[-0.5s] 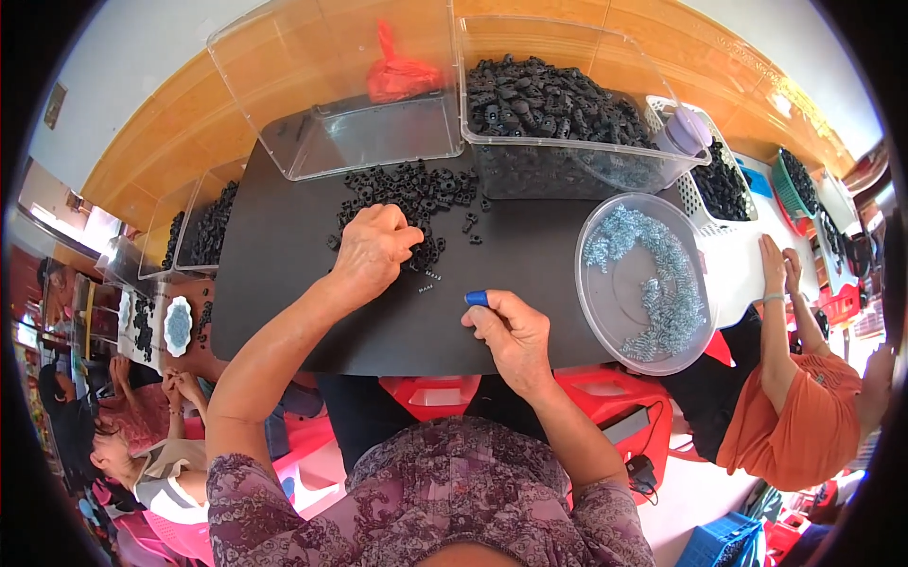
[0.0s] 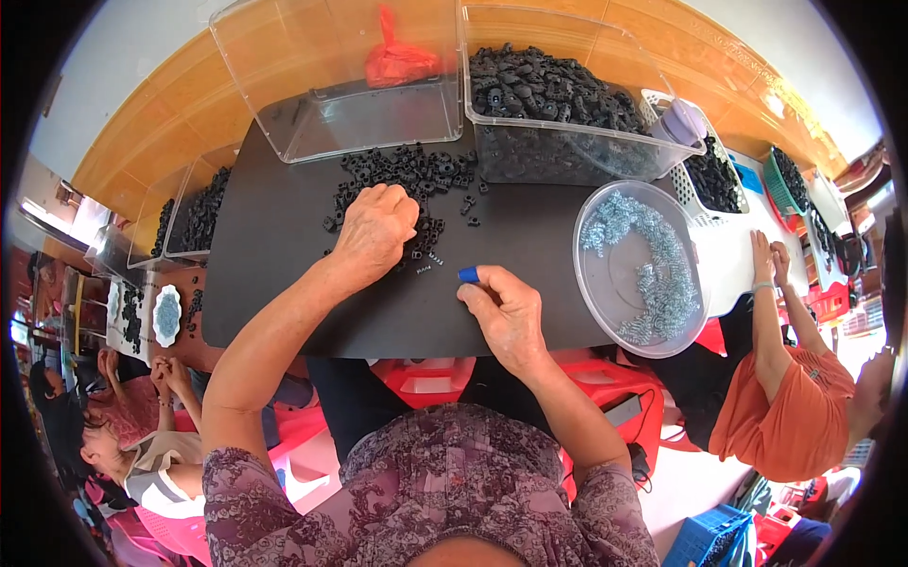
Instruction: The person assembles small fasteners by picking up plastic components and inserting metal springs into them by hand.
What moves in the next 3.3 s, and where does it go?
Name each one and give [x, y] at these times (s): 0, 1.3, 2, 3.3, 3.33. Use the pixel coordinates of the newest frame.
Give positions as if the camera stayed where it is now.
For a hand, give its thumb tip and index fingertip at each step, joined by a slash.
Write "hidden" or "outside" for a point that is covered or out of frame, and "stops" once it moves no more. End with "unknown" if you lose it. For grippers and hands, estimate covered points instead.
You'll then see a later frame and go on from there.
small black plastic component: hidden [423, 282] [432, 310] hidden hidden
small metal spring: [436, 259] [437, 289] hidden hidden hidden
left hand: [407, 234]/[409, 224] [423, 293]/[428, 272] [442, 322]/[440, 304] [450, 277]/[450, 266] [452, 276]/[452, 265]
right hand: [468, 288]/[466, 276] [452, 293]/[455, 296] [444, 309]/[455, 316] [468, 282]/[480, 272] [470, 285]/[481, 274]

